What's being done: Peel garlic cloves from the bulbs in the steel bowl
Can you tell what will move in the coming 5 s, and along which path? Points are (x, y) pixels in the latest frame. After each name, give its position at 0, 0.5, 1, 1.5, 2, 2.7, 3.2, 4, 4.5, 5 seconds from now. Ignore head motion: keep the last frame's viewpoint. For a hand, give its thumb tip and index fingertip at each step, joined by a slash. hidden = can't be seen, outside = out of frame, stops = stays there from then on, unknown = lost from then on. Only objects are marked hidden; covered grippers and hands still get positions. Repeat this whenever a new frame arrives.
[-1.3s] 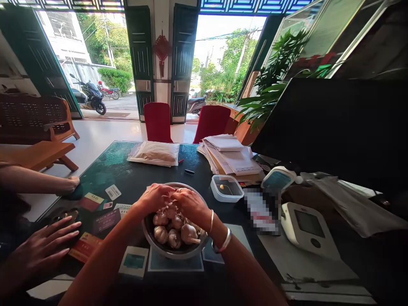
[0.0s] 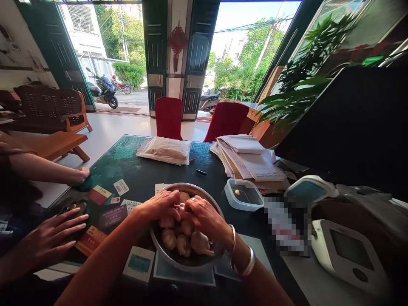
garlic clove: hidden hidden hidden hidden (202, 198) (192, 205) (189, 205) (190, 204) (193, 204) (188, 202)
left hand: (179, 214)/(180, 206) (189, 217)/(187, 199) (188, 212)/(185, 202) (189, 218)/(187, 202) (186, 228)/(192, 199) (190, 208)/(192, 204) (190, 208)/(187, 208) (190, 206)/(190, 211) (189, 206)/(193, 200) (187, 204)/(190, 199)
right hand: (187, 212)/(189, 217) (183, 207)/(189, 210) (187, 199)/(188, 208) (188, 205)/(186, 209) (206, 192)/(200, 197) (195, 205)/(191, 207) (190, 205)/(186, 209) (193, 206)/(189, 209) (198, 203)/(195, 206) (194, 203)/(188, 199)

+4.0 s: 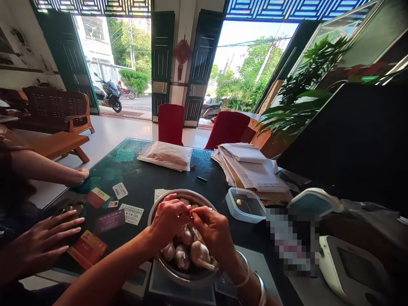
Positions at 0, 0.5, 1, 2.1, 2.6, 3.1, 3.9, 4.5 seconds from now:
left hand: (191, 214)/(191, 220) (189, 215)/(194, 209) (188, 212)/(190, 207) (188, 212)/(192, 210) (187, 208)/(191, 207) (190, 214)/(195, 210) (191, 215)/(195, 211) (190, 210)/(196, 204)
right hand: (194, 215)/(189, 217) (199, 212)/(196, 215) (195, 211)/(188, 207) (198, 211)/(196, 215) (194, 210)/(192, 211) (193, 213)/(188, 213) (196, 214)/(193, 218) (194, 212)/(193, 218)

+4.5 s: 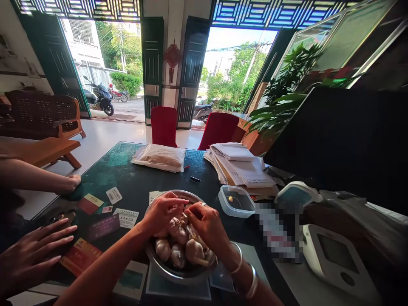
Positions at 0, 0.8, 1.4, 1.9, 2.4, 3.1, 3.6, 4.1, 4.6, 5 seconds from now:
left hand: (183, 209)/(189, 203) (186, 214)/(189, 210) (182, 206)/(186, 203) (183, 212)/(188, 207) (184, 212)/(191, 210) (183, 212)/(187, 206) (182, 213)/(186, 214) (182, 214)/(185, 218) (182, 211)/(182, 209) (182, 210)/(184, 212)
right hand: (187, 210)/(186, 217) (188, 211)/(184, 211) (186, 209)/(186, 215) (186, 212)/(181, 212) (190, 210)/(188, 214) (188, 209)/(183, 208) (185, 214)/(181, 216) (187, 213)/(185, 219) (188, 210)/(187, 216) (187, 209)/(186, 214)

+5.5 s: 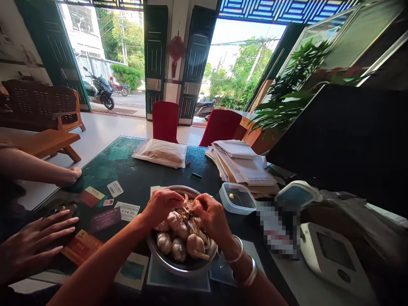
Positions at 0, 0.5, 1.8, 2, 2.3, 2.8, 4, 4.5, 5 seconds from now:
garlic clove: (188, 203) (186, 204) (188, 204) (188, 205) (186, 203) (187, 204) (178, 196) (182, 202) (184, 203)
right hand: (196, 202)/(194, 206) (186, 207)/(187, 195) (193, 202)/(191, 207) (193, 201)/(190, 207) (190, 204)/(189, 207) (192, 204)/(191, 207) (199, 211)/(197, 220) (194, 213)/(190, 218) (187, 207)/(182, 204)

